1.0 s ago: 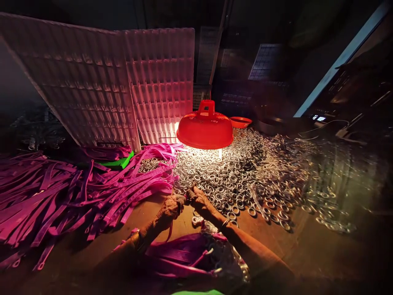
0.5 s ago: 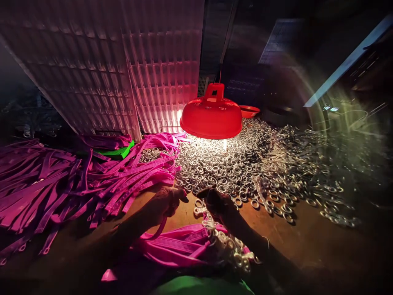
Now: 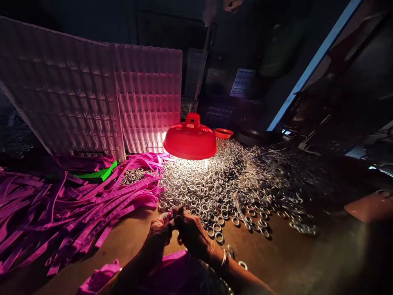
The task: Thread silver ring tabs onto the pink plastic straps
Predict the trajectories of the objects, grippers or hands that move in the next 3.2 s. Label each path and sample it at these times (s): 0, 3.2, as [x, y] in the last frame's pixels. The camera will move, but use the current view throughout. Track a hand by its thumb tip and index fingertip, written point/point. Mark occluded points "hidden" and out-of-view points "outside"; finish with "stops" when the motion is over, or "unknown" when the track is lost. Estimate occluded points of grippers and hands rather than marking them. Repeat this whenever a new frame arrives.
pink plastic strap: [170, 216] outside
left hand: [181, 217]/[176, 218] outside
right hand: [175, 218]/[171, 226] outside

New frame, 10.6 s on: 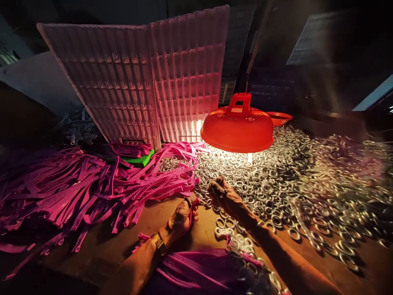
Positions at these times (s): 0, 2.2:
pink plastic strap: [190, 213] outside
left hand: [196, 195]/[196, 203] [236, 284]/outside
right hand: [211, 183]/[212, 188] [231, 292]/[224, 272]

